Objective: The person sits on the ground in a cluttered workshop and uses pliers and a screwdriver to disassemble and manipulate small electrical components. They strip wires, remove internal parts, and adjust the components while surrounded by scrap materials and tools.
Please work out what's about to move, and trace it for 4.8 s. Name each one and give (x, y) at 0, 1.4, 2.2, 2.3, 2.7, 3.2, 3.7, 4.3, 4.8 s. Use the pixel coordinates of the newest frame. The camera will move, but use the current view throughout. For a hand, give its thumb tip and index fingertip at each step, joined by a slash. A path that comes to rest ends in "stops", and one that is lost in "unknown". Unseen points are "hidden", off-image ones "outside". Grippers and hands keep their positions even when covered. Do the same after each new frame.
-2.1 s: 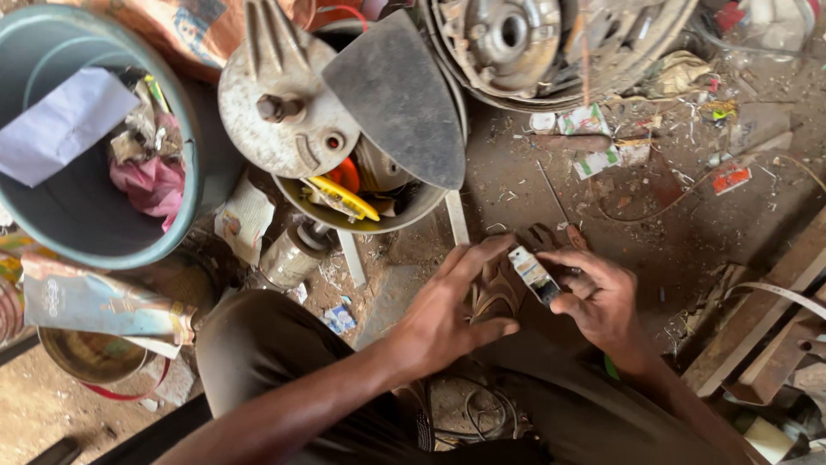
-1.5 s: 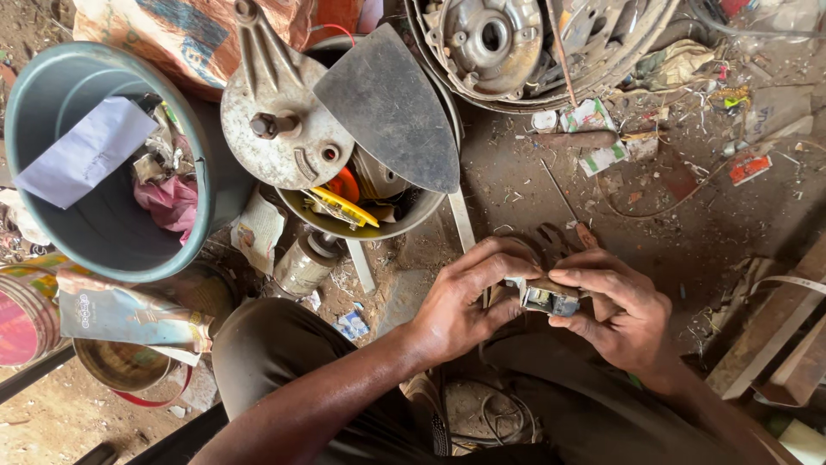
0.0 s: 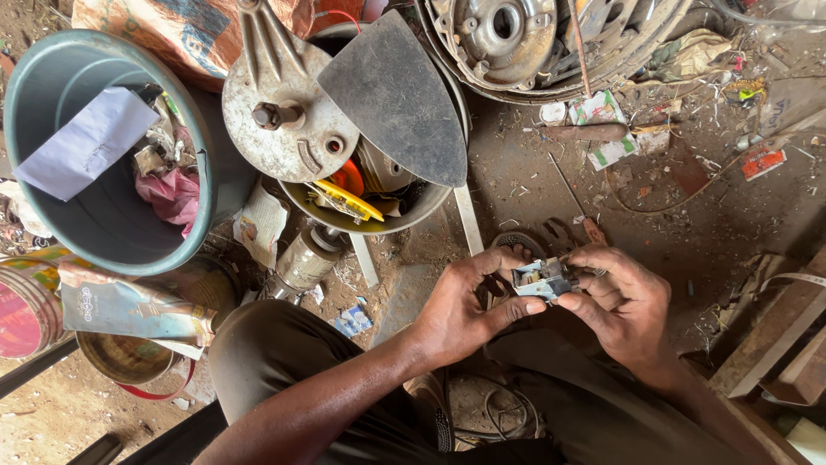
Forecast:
small metal electrical switch with shaft: (542, 279) (538, 283) (517, 280) (514, 281) (492, 212) (522, 182) (575, 187) (599, 183) (592, 187)
orange-handled pliers: (560, 238) (560, 238) (560, 238) (560, 238) (560, 238) (570, 240) (653, 242) (700, 228) (676, 236)
left hand: (541, 310)/(536, 282) (524, 310)/(525, 263) (519, 305)/(523, 279) (514, 303)/(517, 283) (507, 219)/(498, 208) (525, 190)/(522, 172) (565, 192)/(579, 167) (592, 205)/(593, 168) (589, 208)/(589, 172)
right hand: (569, 295)/(575, 257) (559, 303)/(584, 249) (549, 294)/(561, 253) (542, 293)/(548, 253) (572, 242)/(583, 219) (573, 268)/(587, 257) (610, 277)/(603, 265) (645, 266)/(660, 241) (646, 272)/(663, 248)

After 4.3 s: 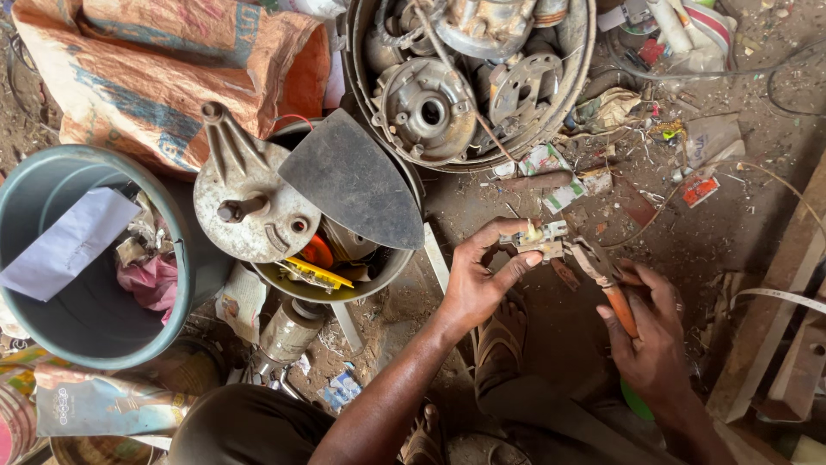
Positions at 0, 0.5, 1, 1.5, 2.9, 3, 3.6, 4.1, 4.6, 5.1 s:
small metal electrical switch with shaft: (541, 240) (536, 244) (524, 260) (510, 269) (504, 255) (505, 255) (510, 268) (500, 269) (492, 251) (490, 234)
orange-handled pliers: (604, 278) (595, 284) (578, 296) (555, 306) (565, 299) (565, 301) (555, 312) (544, 309) (557, 292) (534, 278)
left hand: (538, 260)/(534, 228) (537, 263)/(532, 231) (517, 251)/(528, 256) (503, 231)/(505, 265) (516, 242)/(506, 252) (515, 241)/(508, 254) (502, 230)/(506, 264) (504, 263)/(498, 258) (497, 263)/(489, 238) (464, 269)/(469, 227)
right hand: (601, 309)/(610, 285) (606, 314)/(616, 290) (582, 329)/(584, 313) (564, 341)/(569, 323) (584, 344)/(581, 315) (583, 347)/(582, 318) (565, 349)/(566, 337) (551, 337)/(549, 336) (561, 322)/(570, 305) (538, 301)/(540, 293)

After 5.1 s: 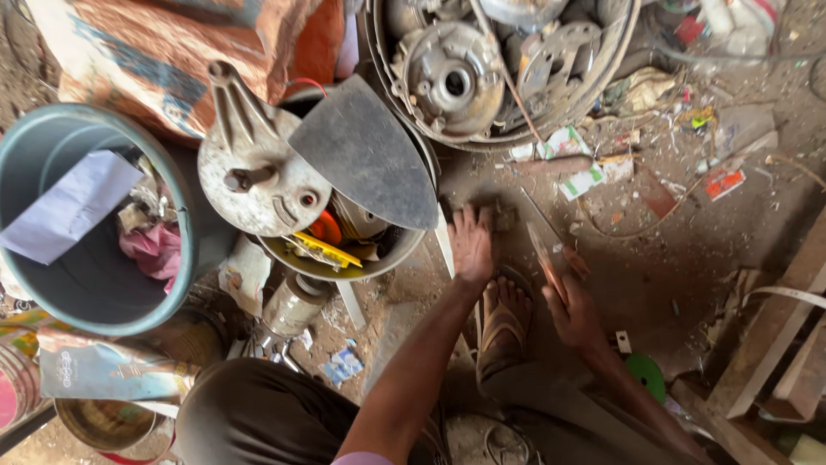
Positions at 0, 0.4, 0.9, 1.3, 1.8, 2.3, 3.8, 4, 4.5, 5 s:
small metal electrical switch with shaft: (502, 217) (499, 221) (497, 224) (494, 222) (495, 226) (491, 227) (492, 235) (492, 232) (500, 235) (525, 244)
orange-handled pliers: (549, 265) (528, 252) (525, 248) (520, 243) (534, 248) (563, 263) (532, 272) (552, 267) (560, 279) (586, 281)
left hand: (474, 251)/(481, 208) (477, 256)/(482, 213) (494, 247)/(482, 215) (492, 239)/(480, 214) (491, 239)/(479, 217) (488, 242)/(475, 221) (487, 249)/(475, 226) (486, 251)/(473, 227) (494, 252)/(479, 223) (513, 255)/(519, 228)
right hand: (549, 288)/(551, 280) (533, 279)/(539, 281) (528, 278)/(538, 283) (522, 271)/(529, 274) (532, 278)/(540, 279) (549, 292)/(548, 287) (530, 282)/(533, 283) (542, 290)/(542, 290) (566, 303)/(560, 282) (615, 326)/(611, 285)

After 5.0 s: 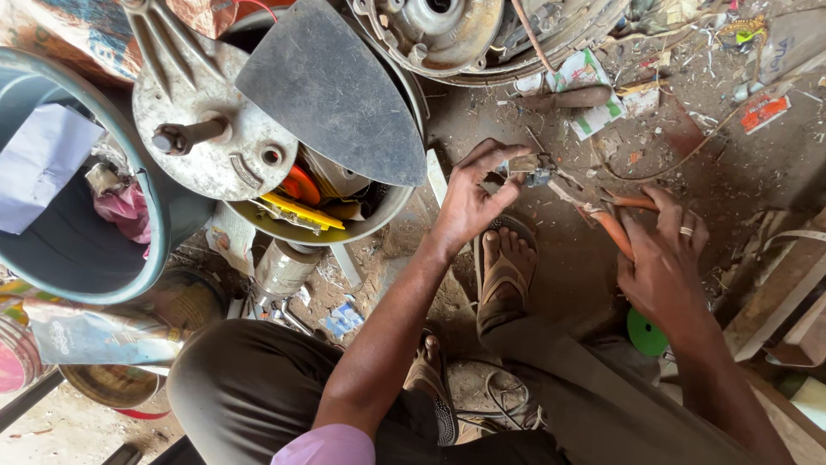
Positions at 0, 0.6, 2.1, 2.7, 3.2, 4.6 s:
small metal electrical switch with shaft: (529, 169) (529, 169) (532, 190) (534, 197) (520, 165) (543, 192)
orange-handled pliers: (598, 209) (589, 213) (593, 241) (589, 248) (606, 250) (593, 231)
small dark metal bracket: hidden hidden (559, 191) (563, 200) (584, 202) hidden
left hand: (515, 184)/(523, 151) (524, 189)/(535, 155) (520, 195)/(535, 175) (515, 179)/(548, 202) (491, 153)/(526, 172) (519, 208)/(552, 180)
right hand: (626, 257)/(625, 213) (617, 263)/(610, 213) (603, 274)/(587, 274) (614, 281)/(610, 308) (611, 287)/(610, 297) (587, 253)/(596, 225)

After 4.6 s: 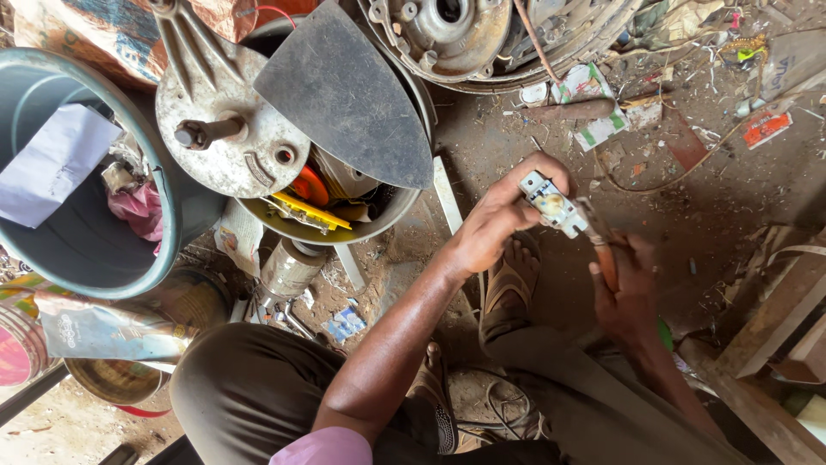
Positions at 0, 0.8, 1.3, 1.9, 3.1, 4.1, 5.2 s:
small metal electrical switch with shaft: (552, 204) (571, 199) (573, 199) (560, 206) (569, 198) (556, 212) (516, 221)
orange-handled pliers: (600, 245) (639, 256) (638, 264) (625, 253) (649, 255) (630, 249) hidden
long thin screwdriver with orange handle: (538, 145) (538, 145) (538, 145) (538, 145) (538, 145) (538, 145) (571, 175)
left hand: (528, 219)/(561, 193) (567, 217)/(572, 175) (563, 212)/(573, 178) (557, 213)/(534, 192) (561, 192)/(590, 184) (545, 173)/(568, 193) (486, 151)/(518, 206)
right hand: (594, 267)/(604, 239) (623, 268)/(635, 245) (626, 275)/(640, 258) (657, 293)/(645, 242) (695, 303)/(679, 248) (696, 305)/(677, 254) (576, 224)/(587, 204)

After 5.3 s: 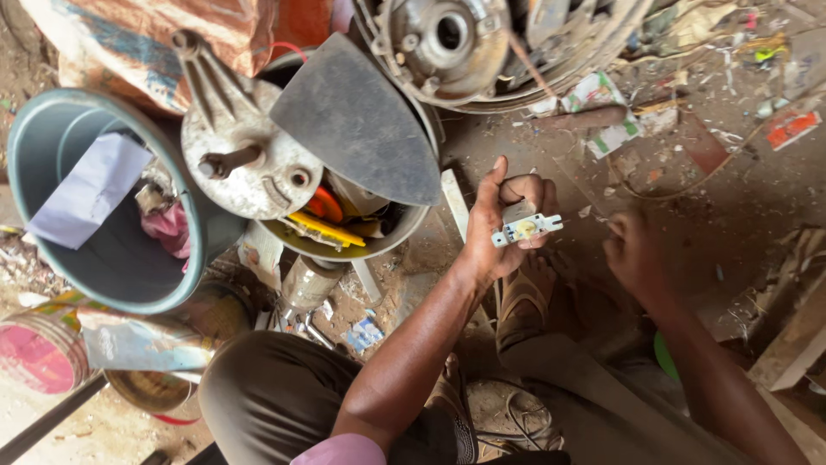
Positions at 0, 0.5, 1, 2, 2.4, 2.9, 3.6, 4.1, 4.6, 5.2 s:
small metal electrical switch with shaft: (525, 227) (525, 221) (527, 222) (533, 228) (510, 219) (508, 213) (523, 226) (508, 213) (516, 225) (501, 208)
long thin screwdriver with orange handle: (591, 200) (627, 284) (614, 274) (601, 280) (581, 273) (601, 268) (595, 283) (602, 279) (623, 280) (593, 270)
left hand: (495, 160)/(527, 215) (485, 159)/(525, 209) (481, 171)/(529, 208) (481, 196)/(529, 217) (475, 201)/(489, 202) (475, 172)/(504, 196) (479, 164)/(520, 210) (442, 182)/(502, 198) (464, 179)/(508, 207) (444, 180)/(485, 193)
right hand: (610, 236)/(617, 217) (702, 322)/(699, 295) (711, 318)/(691, 288) (684, 336)/(654, 297) (652, 353)/(620, 301) (681, 327)/(664, 289) (670, 336)/(654, 299) (685, 334)/(687, 329) (724, 319)/(713, 312) (670, 338)/(655, 299)

